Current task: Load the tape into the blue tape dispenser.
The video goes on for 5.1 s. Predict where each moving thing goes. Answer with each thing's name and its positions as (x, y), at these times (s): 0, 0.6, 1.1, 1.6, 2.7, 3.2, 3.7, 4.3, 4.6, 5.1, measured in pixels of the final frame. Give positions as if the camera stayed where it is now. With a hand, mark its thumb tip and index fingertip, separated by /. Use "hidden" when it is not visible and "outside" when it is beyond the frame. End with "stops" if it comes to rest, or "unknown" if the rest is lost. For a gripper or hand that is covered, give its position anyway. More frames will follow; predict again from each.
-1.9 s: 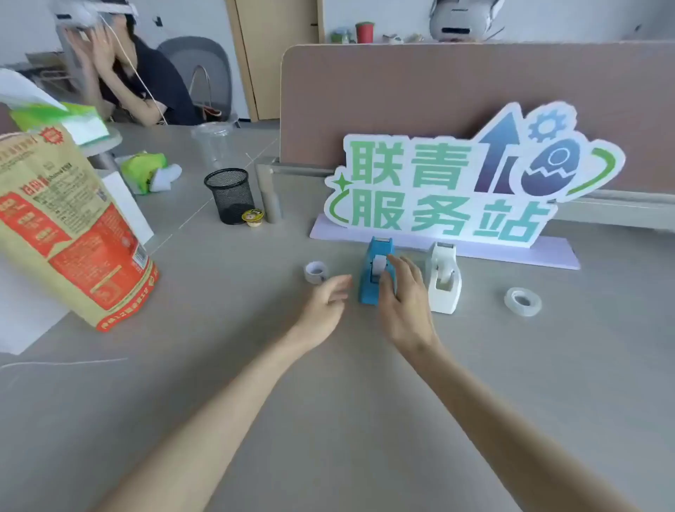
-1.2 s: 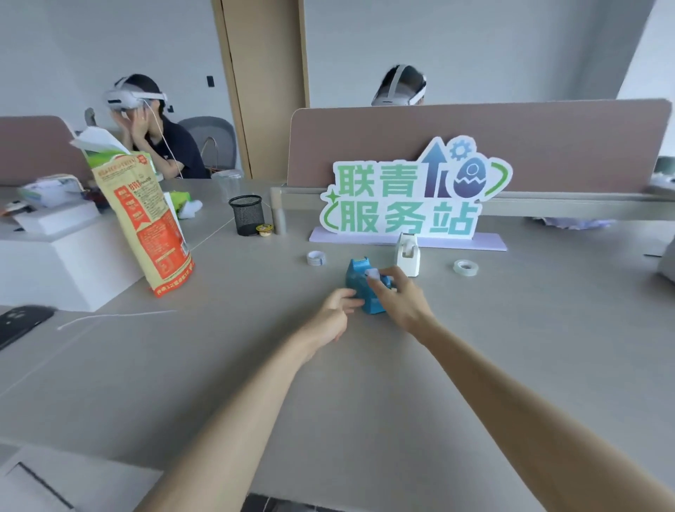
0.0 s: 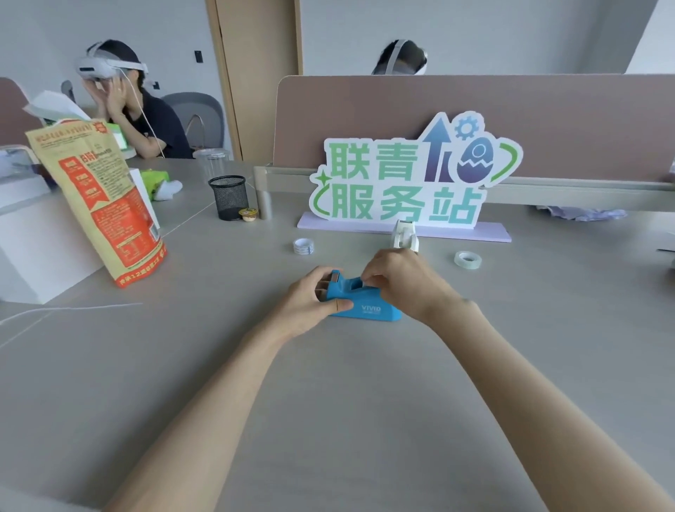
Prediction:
blue tape dispenser: (365, 302) (364, 301) (369, 290) (364, 275) stops
empty whitish tape core: hidden hidden (386, 250) (375, 305) (369, 305) (384, 306) (383, 312) stops
tape roll with printed label: (304, 246) (304, 246) (304, 246) (304, 246) (304, 246) (304, 246) (304, 246) (304, 250) (336, 234) (391, 274)
small square plastic hub: hidden hidden (387, 251) (376, 305) (370, 314) (360, 304) stops
left hand: (349, 303)/(342, 274) (346, 304)/(340, 278) (350, 293)/(343, 269) (357, 300)/(354, 287) (370, 308)/(356, 299) (353, 305)/(355, 296) (311, 272)/(318, 262) (301, 248)/(300, 249) (327, 234)/(331, 238) (350, 287)/(355, 283)
right hand: (385, 280)/(368, 285) (387, 280)/(366, 284) (396, 241)/(387, 238) (383, 301)/(383, 291) (381, 312)/(376, 305) (391, 297)/(394, 304) (372, 256)/(365, 254) (334, 243)/(332, 238) (333, 252)/(334, 230) (382, 288)/(396, 261)

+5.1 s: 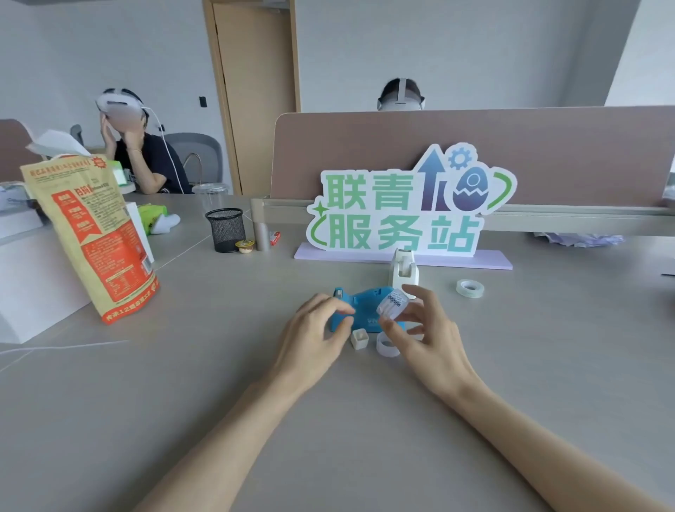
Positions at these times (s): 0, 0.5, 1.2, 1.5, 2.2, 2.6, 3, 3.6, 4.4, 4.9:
tape roll with printed label: (392, 304) (385, 317) (384, 322) (381, 323) (383, 333) (384, 328) (384, 328) (383, 324) (385, 315) (376, 282)
small square plastic hub: (360, 339) (357, 334) (369, 318) (370, 320) (382, 336) (384, 332) hidden hidden hidden (376, 282)
left hand: (349, 319)/(354, 315) (368, 338)/(363, 328) (364, 322)/(370, 308) (368, 326)/(373, 311) (368, 316)/(379, 315) (358, 311)/(372, 321) (363, 321)/(368, 322) (357, 315)/(364, 319) (356, 306)/(355, 301) (346, 282)/(349, 276)
right hand: (383, 319)/(396, 290) (381, 330)/(385, 303) (384, 340)/(385, 310) (381, 340)/(381, 310) (381, 339)/(394, 327) (384, 336)/(386, 323) (381, 342)/(389, 331) (383, 336)/(389, 321) (382, 322)/(386, 307) (381, 277)/(377, 269)

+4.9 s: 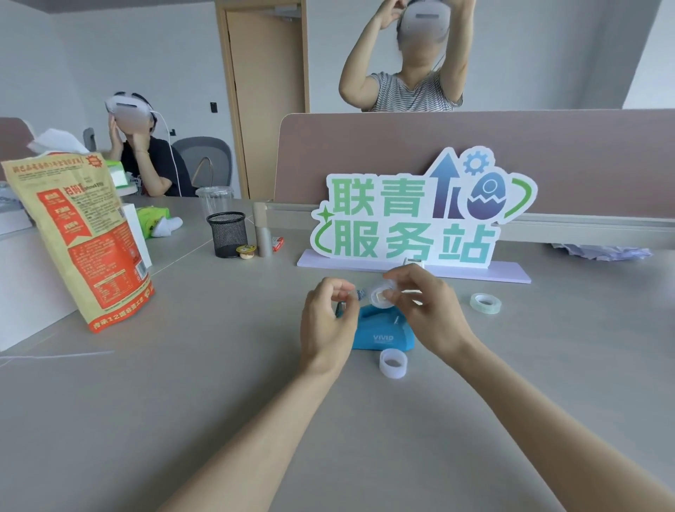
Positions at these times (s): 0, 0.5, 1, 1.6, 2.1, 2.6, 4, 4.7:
tape roll with printed label: (384, 295) (390, 303) (387, 306) (385, 307) (383, 306) (383, 305) (383, 309) (381, 310)
left hand: (351, 295)/(354, 288) (355, 297)/(353, 291) (353, 298)/(352, 292) (351, 298)/(350, 289) (347, 295)/(339, 284) (313, 293)/(309, 278) (320, 313)/(332, 313) (322, 321)/(334, 318)
right hand: (389, 290)/(385, 281) (396, 300)/(386, 291) (395, 304)/(384, 301) (393, 306)/(383, 304) (386, 306)/(375, 288) (384, 306)/(374, 291) (388, 306)/(375, 300) (385, 305)/(373, 300)

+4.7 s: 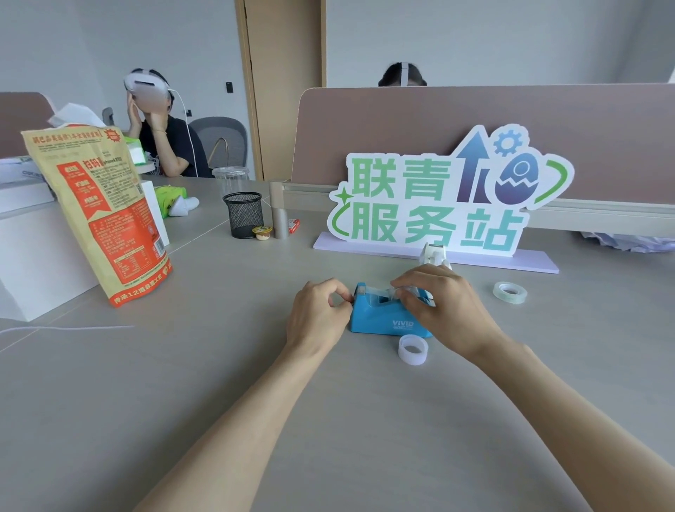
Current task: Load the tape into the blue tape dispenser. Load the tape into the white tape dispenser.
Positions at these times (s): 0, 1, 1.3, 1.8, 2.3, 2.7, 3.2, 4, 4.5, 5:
blue tape dispenser: (388, 315) (386, 310) (384, 308) (354, 290) (340, 262) stops
empty whitish tape core: (412, 349) (412, 349) (412, 349) (412, 349) (412, 349) (412, 349) (412, 349) (412, 349) (307, 276) (306, 259)
tape roll with printed label: (403, 295) (397, 292) (389, 292) (357, 276) (341, 249) stops
left hand: (339, 304)/(352, 302) (357, 307)/(341, 293) (367, 304)/(358, 292) (342, 299)/(341, 299) (321, 269)/(314, 281) (328, 273)/(323, 270) (393, 298)/(410, 287) (437, 324)/(423, 313) (319, 277)/(305, 260) (316, 270)/(296, 251)
right hand: (406, 290)/(393, 284) (422, 319)/(415, 300) (407, 318)/(408, 305) (357, 296)/(366, 288) (336, 269)/(352, 265) (348, 265)/(355, 267) (442, 298)/(431, 292) (443, 295)/(452, 275) (437, 312)/(438, 288) (438, 305)/(443, 287)

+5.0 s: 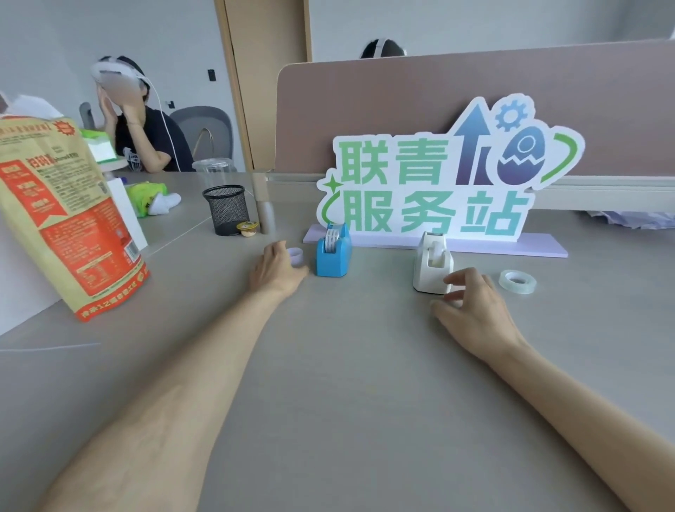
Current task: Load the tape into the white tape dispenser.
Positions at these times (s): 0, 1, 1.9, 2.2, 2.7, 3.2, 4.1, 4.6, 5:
white tape dispenser: (433, 265) (445, 352) (448, 351) (450, 344) (463, 350) stops
thin white tape roll: hidden (468, 328) (484, 306) (479, 389) (472, 385) (472, 397) (484, 377) (518, 387) (518, 398)
small square white hub: hidden hidden (490, 311) (484, 395) (477, 392) (475, 402) (482, 404) (477, 395) (462, 386)
left hand: (306, 268)/(284, 247) (440, 356)/(418, 302) (437, 353)/(421, 317) (433, 338)/(426, 308) (465, 384)/(471, 381) (468, 402)/(468, 386) (473, 375)/(470, 365) (491, 405)/(481, 368) (464, 390)/(476, 370)
right hand: (440, 302)/(445, 281) (491, 375)/(460, 321) (509, 295)/(496, 292) (497, 378)/(495, 376) (490, 392)/(479, 380) (498, 404)/(471, 392) (507, 387)/(489, 372) (525, 414)/(525, 395) (525, 416)/(522, 414)

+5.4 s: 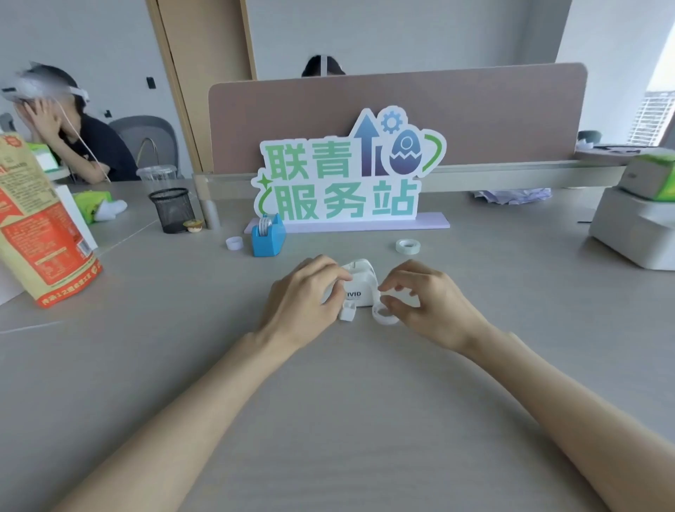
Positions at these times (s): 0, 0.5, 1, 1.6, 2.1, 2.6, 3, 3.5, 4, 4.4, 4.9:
small square white hub: (347, 311) (347, 311) (347, 311) (339, 313) (368, 278) (362, 278) (364, 281) (365, 274) (370, 274) (372, 278) (383, 264)
clear greenish tape roll: (407, 246) (402, 247) (395, 248) (385, 286) (379, 276) (371, 274) (370, 276) (366, 270) (370, 271) (371, 274) (380, 263)
left hand: (336, 281)/(346, 280) (365, 231)/(369, 235) (349, 296)/(357, 292) (340, 310)/(352, 298) (371, 286)/(366, 272) (368, 285)/(362, 275) (366, 288)/(359, 279) (376, 283)/(355, 260) (364, 275)/(361, 268) (371, 285)/(360, 275) (372, 284)/(368, 253)
right hand: (385, 301)/(381, 293) (401, 258)/(403, 244) (393, 244)/(398, 244) (382, 279)/(386, 271) (375, 293)/(376, 266) (374, 287)/(371, 277) (378, 286)/(372, 282) (376, 276)/(371, 275) (372, 281)/(369, 271) (377, 286)/(374, 275) (386, 271)/(370, 264)

